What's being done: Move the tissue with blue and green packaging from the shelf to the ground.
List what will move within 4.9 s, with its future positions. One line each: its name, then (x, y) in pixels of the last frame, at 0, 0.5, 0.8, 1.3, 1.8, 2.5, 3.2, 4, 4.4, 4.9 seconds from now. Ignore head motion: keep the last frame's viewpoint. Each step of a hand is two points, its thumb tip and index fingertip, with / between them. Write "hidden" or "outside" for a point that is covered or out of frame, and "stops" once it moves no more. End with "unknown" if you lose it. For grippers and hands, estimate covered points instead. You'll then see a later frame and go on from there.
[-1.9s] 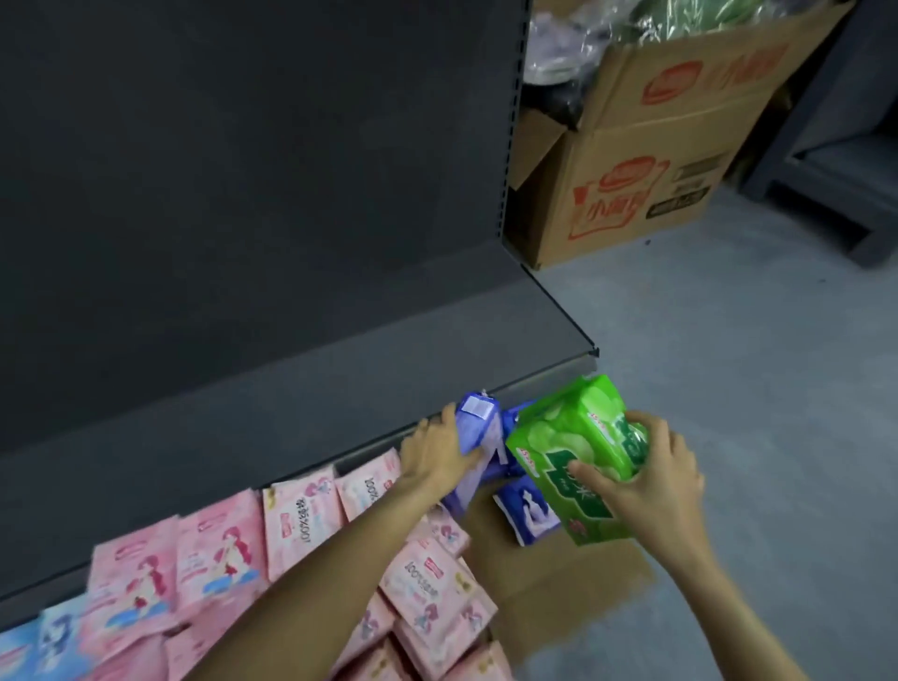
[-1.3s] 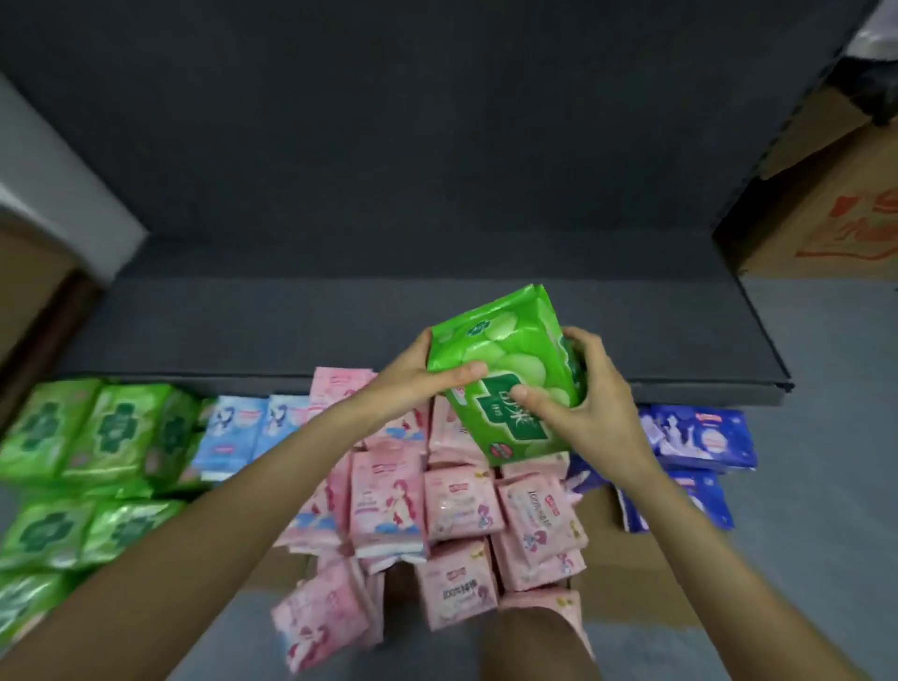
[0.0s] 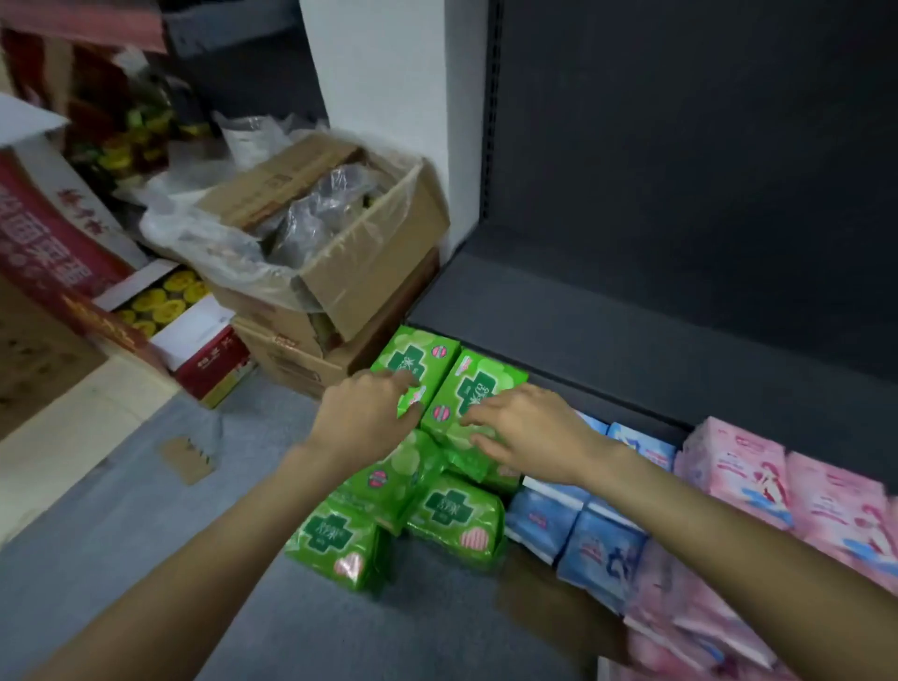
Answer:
green tissue pack: hidden outside outside outside outside outside hidden hidden outside (362, 394)
green tissue pack: hidden outside outside outside outside outside hidden hidden outside (494, 394)
left hand: (425, 395)/(417, 374) outside unknown
right hand: (466, 430)/(457, 413) outside unknown

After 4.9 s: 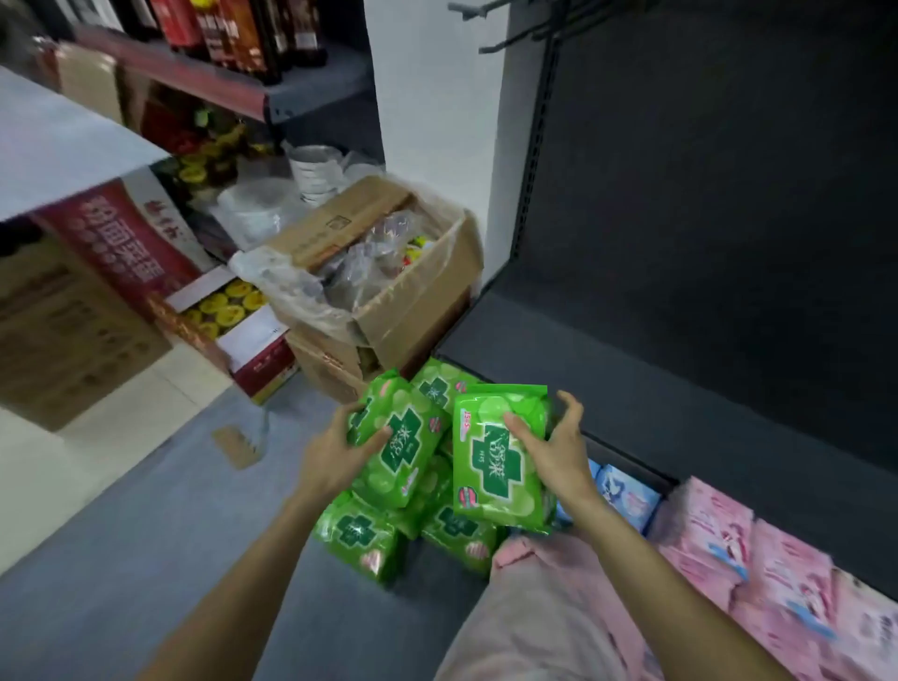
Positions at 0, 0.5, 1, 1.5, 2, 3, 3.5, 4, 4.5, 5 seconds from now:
green tissue pack: (396, 438) (417, 398) (421, 427) hidden hidden hidden hidden hidden hidden hidden
green tissue pack: (501, 455) (485, 416) (492, 420) hidden hidden hidden hidden hidden hidden hidden
left hand: (393, 427)/(364, 406) (404, 403)/(384, 376) (492, 363)/(494, 352) outside unknown
right hand: (505, 415)/(554, 392) (487, 444)/(505, 406) (555, 406)/(541, 385) outside unknown

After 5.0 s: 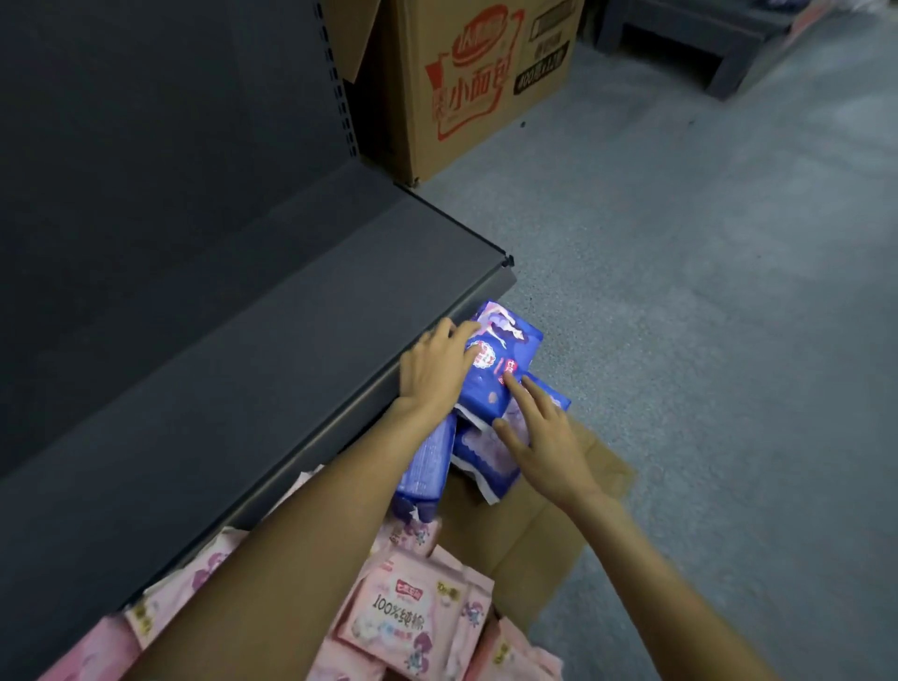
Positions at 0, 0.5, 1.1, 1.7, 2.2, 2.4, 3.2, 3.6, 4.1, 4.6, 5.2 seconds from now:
dark blue tissue pack: (502, 447) (520, 481) (520, 481) (520, 481) (520, 481) (520, 481) (520, 481) (520, 481) (520, 481) hidden hidden
dark blue tissue pack: hidden hidden hidden hidden hidden hidden hidden (401, 288) (398, 395) (523, 429) (528, 421)
dark blue tissue pack: hidden hidden hidden hidden hidden hidden outside (554, 340) (538, 414) (603, 473) (557, 511)
left hand: (473, 341)/(471, 317) (405, 323)/(420, 306) unknown
right hand: (493, 418)/(507, 373) (496, 330)/(478, 325) unknown

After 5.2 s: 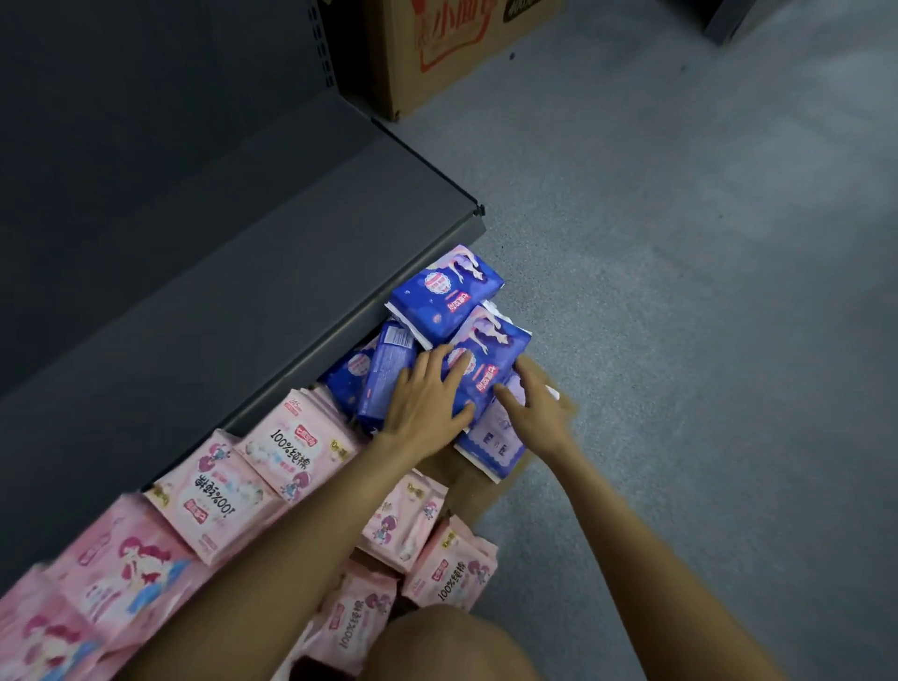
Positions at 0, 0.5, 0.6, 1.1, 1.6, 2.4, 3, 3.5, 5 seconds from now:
dark blue tissue pack: (481, 358) (462, 396) stops
dark blue tissue pack: hidden hidden hidden hidden hidden hidden hidden (457, 470) (423, 559)
light blue tissue pack: hidden hidden hidden hidden hidden hidden hidden (44, 533) outside
left hand: (471, 396)/(464, 346) (362, 245)/(380, 207) (151, 32)/(213, 3) unknown
right hand: (492, 381)/(502, 359) (427, 302)/(398, 231) (329, 193)/(278, 100) unknown

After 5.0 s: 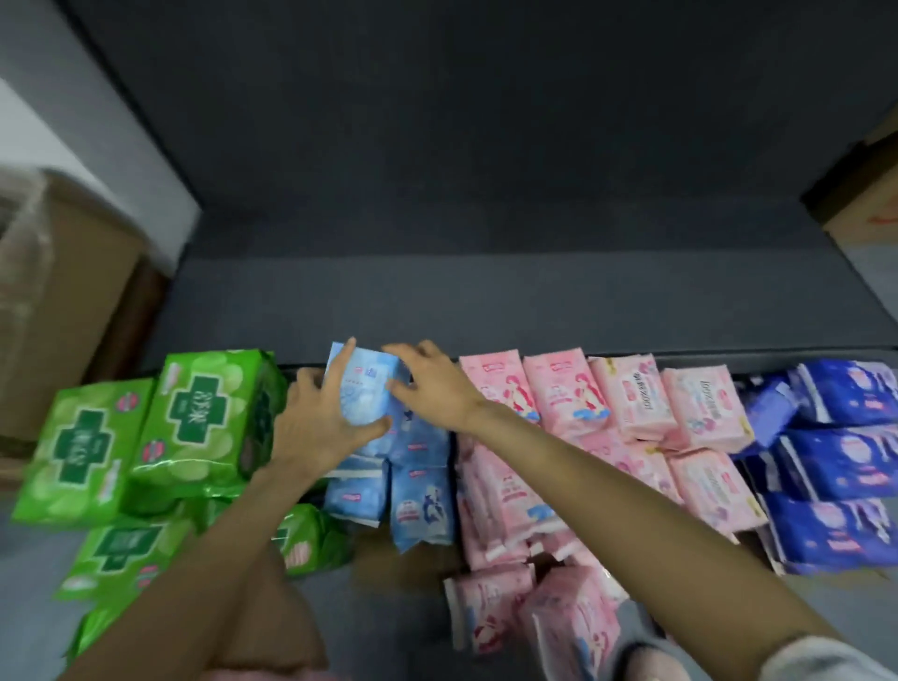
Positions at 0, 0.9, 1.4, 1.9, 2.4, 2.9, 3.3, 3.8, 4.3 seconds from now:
light blue tissue pack: (361, 393) (340, 396) stops
pale pink tissue pack: outside outside outside outside hidden hidden outside (626, 409) (721, 456)
pink tissue pack with cartoon girl: outside outside outside outside hidden hidden outside (863, 393) (890, 438)
left hand: (391, 420)/(344, 337) outside unknown
right hand: (391, 377)/(386, 341) (421, 130)/(397, 129) unknown

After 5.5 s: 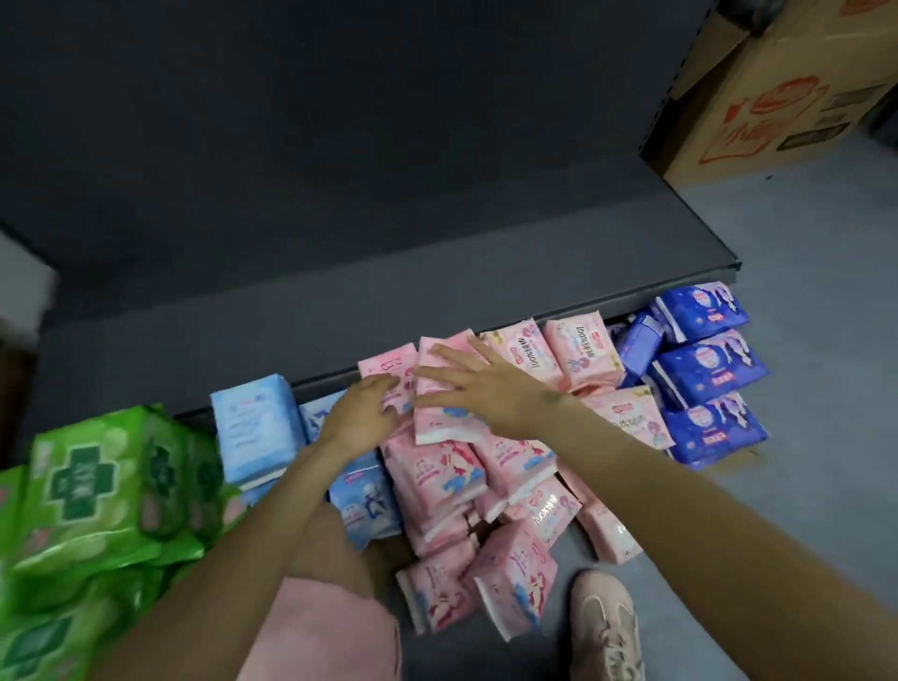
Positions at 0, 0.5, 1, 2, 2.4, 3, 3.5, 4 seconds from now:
pink tissue pack with cartoon girl: (448, 390) (432, 399) stops
pale pink tissue pack: hidden hidden hidden outside hidden outside (441, 264) (386, 346)
pink tissue pack with cartoon girl: hidden hidden hidden outside hidden hidden (637, 338) (552, 393)
left hand: (392, 408)/(393, 379) (361, 323)/(374, 307) unknown
right hand: (477, 392)/(411, 396) (439, 354)/(422, 320) unknown

